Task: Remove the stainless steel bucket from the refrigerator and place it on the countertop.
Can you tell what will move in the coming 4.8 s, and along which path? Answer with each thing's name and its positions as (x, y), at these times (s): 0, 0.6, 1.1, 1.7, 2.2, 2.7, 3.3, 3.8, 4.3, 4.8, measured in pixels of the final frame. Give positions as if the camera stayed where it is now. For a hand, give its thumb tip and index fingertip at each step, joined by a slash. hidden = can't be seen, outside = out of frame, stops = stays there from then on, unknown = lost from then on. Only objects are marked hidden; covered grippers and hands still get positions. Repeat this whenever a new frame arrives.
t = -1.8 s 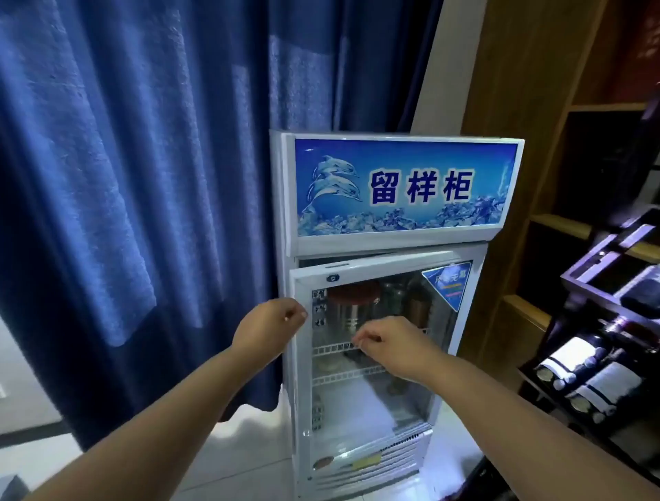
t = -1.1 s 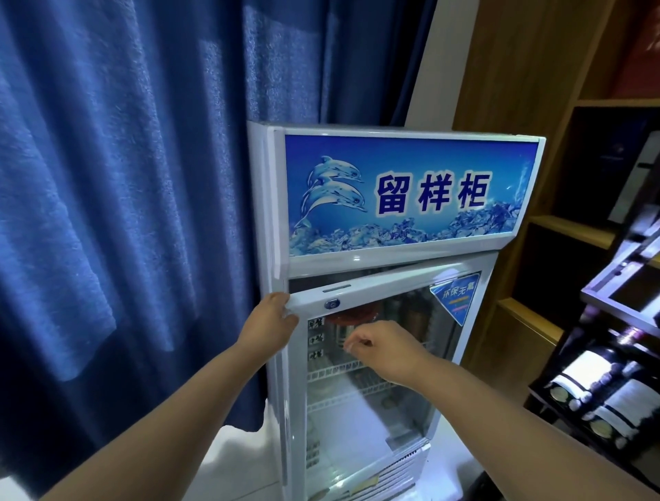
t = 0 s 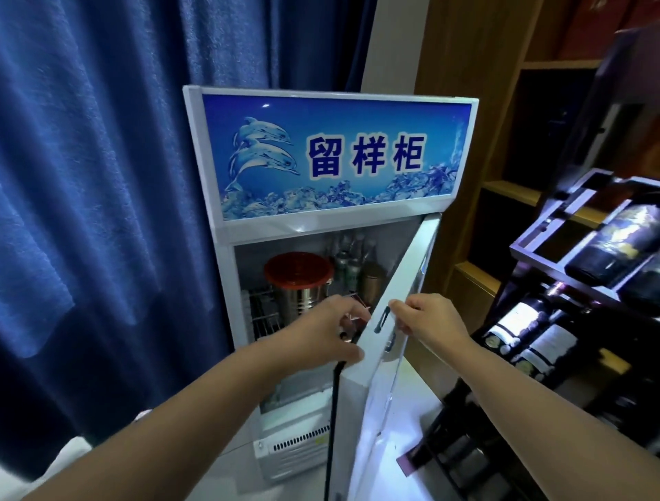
glass refrigerator door: (384, 380) (456, 416) (477, 410) (459, 353) stops
stainless steel bucket: (301, 296) (301, 296) (301, 296) (301, 296) (300, 295) (300, 295) (308, 287) (321, 297) (328, 340) (234, 402)
round red lid: (298, 270) (298, 270) (298, 270) (298, 270) (295, 266) (296, 267) (307, 256) (321, 259) (324, 294) (219, 343)
left hand: (366, 351)/(371, 322) (529, 388)/(553, 374) (516, 382)/(521, 352) (317, 292)/(314, 291) (285, 276)/(276, 281) (285, 275)/(288, 274) (295, 264)/(283, 263) (307, 267)/(290, 264) (307, 307)/(284, 300) (193, 370)/(171, 358)
right hand: (389, 299)/(396, 325) (526, 330)/(553, 360) (505, 292)/(505, 276) (347, 274)/(351, 272) (325, 275)/(328, 279) (318, 265)/(319, 267) (327, 260)/(330, 262) (345, 267)/(347, 272) (351, 296)/(352, 302) (259, 335)/(258, 336)

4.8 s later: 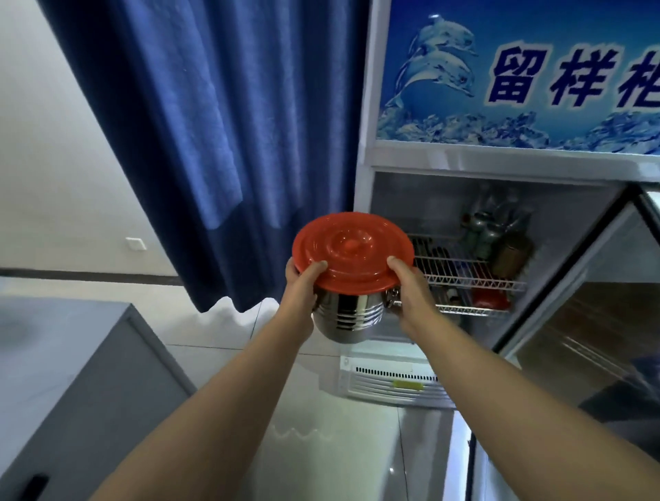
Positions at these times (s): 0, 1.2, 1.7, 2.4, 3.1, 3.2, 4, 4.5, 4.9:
glass refrigerator door: (588, 377) (588, 377) (588, 377) (588, 377) (588, 377) (588, 377) (565, 408) (474, 350) (450, 305)
stainless steel bucket: (351, 305) outside outside (10, 348) stops
round red lid: (353, 250) outside outside stops
left hand: (327, 265)/(311, 250) outside outside (49, 251)/(69, 229) (428, 274)/(434, 256) (486, 284)/(490, 266) outside (518, 297)/(533, 258) (404, 220)/(411, 205)
right hand: (387, 258)/(384, 261) outside/(6, 292) outside/(9, 295) (132, 253)/(127, 255) (522, 276)/(524, 271) (606, 279)/(610, 274) outside (524, 242)/(551, 243) (462, 198)/(483, 205)

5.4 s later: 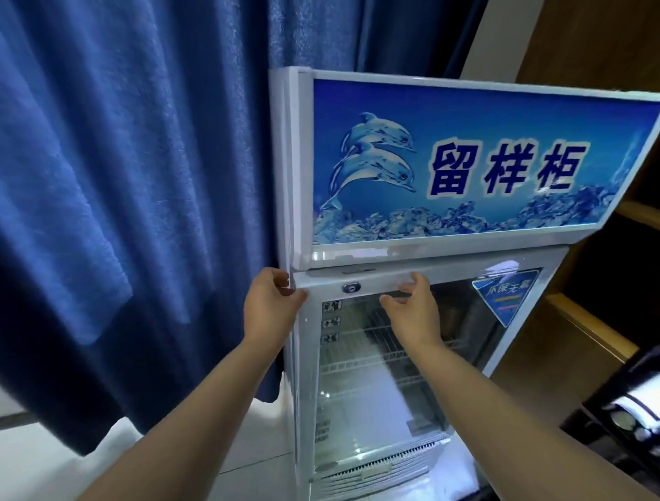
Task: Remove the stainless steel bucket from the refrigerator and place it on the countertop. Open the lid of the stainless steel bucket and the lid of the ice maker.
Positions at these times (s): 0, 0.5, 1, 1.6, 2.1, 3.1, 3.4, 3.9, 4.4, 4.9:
glass refrigerator door: (404, 372) (405, 371) (416, 390) (416, 390) (416, 390) (416, 390) hidden hidden hidden hidden
left hand: (305, 288)/(289, 277) (303, 282)/(292, 278) (273, 336)/(267, 337) outside outside unknown
right hand: (382, 294)/(408, 271) (380, 297)/(393, 273) (346, 346)/(345, 329) outside outside outside outside unknown

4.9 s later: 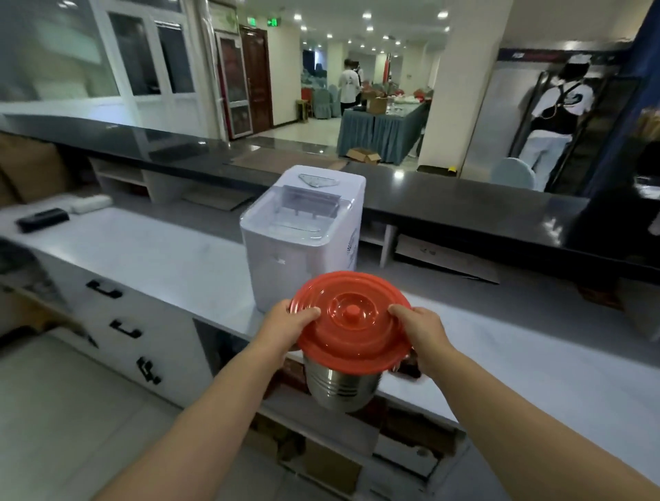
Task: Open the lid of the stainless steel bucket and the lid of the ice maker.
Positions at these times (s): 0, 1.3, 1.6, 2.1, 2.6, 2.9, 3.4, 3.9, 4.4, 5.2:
stainless steel bucket: (344, 374) (182, 278) (195, 265) (210, 259) (217, 248) stops
round red lid: (352, 320) (176, 241) (196, 231) (221, 229) (224, 225) (219, 198) (187, 173) (170, 190) (155, 241) (164, 246)
left hand: (319, 308)/(316, 308) (144, 233)/(142, 233) (166, 219)/(167, 221) (188, 210)/(189, 209) (192, 203)/(193, 207) (174, 166)/(189, 181) (143, 161)/(157, 165) (127, 191)/(136, 184) (126, 239)/(137, 233) (177, 184)/(183, 182)
right hand: (388, 307)/(391, 316) (197, 224)/(202, 233) (210, 217)/(213, 225) (235, 217)/(243, 224) (233, 212)/(240, 216) (230, 190)/(236, 189) (194, 167)/(193, 156) (192, 187)/(204, 167) (196, 197)/(202, 188) (205, 192)/(194, 186)

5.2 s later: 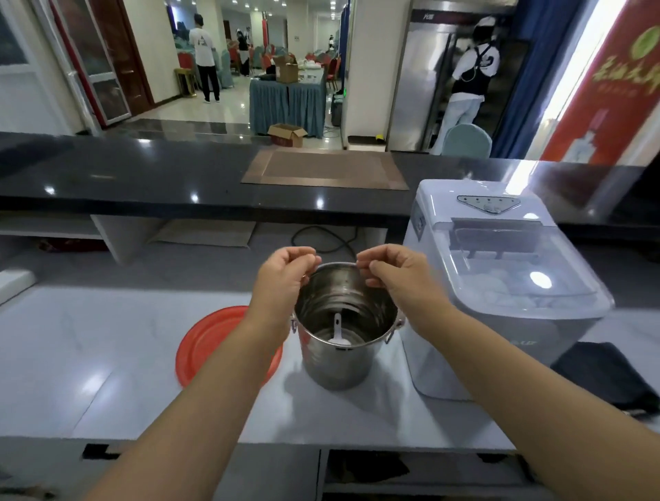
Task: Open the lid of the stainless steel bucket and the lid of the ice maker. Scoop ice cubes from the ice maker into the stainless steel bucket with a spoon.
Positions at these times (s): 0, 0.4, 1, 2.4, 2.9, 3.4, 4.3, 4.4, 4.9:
clear ice maker lid: (513, 269) (513, 269) (510, 269) (504, 167) stops
white plastic scoop: (338, 336) (338, 336) (338, 336) (338, 336) (338, 336) (338, 336) (332, 344) (336, 343) (335, 313)
left hand: (311, 261)/(316, 254) (457, 288)/(443, 249) (508, 316)/(504, 243) (448, 184)/(459, 188) (441, 180)/(442, 176) (342, 235)/(345, 232) (322, 265)/(326, 264) stops
right hand: (373, 266)/(358, 260) (497, 239)/(489, 230) (588, 260)/(577, 250) (593, 199)/(585, 189) (556, 177)/(550, 171) (362, 228)/(353, 231) (337, 330)/(332, 329) (340, 325)/(335, 322) (354, 289)/(349, 288)

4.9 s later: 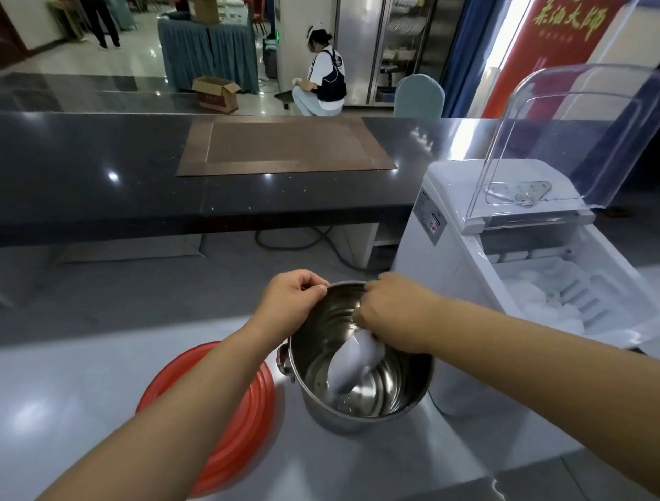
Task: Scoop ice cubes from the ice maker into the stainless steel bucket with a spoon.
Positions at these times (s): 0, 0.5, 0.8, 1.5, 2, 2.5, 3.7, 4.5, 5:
stainless steel bucket: (358, 356) (384, 362) (386, 368) (404, 381) stops
white plastic scoop: (354, 359) (415, 302) (477, 289) (607, 250) (599, 277) (578, 291) (559, 299) (557, 287) (571, 285)
scoopful of ice cubes: hidden hidden hidden hidden hidden hidden (550, 305) (548, 290) (563, 288)
left hand: (322, 287)/(330, 290) (355, 290)/(365, 293) (363, 294)/(372, 298) (428, 303)/(439, 309) (446, 302)/(448, 308) (486, 256)/(477, 272) (487, 255)/(481, 278) (485, 253)/(477, 278) (474, 253)/(470, 283)
right hand: (371, 320)/(361, 316) (444, 265)/(423, 263) (505, 245)/(501, 264) (646, 217)/(643, 233) (607, 242)/(596, 237) (585, 260)/(611, 275) (555, 266)/(591, 281) (579, 260)/(603, 275) (602, 269)/(618, 288)

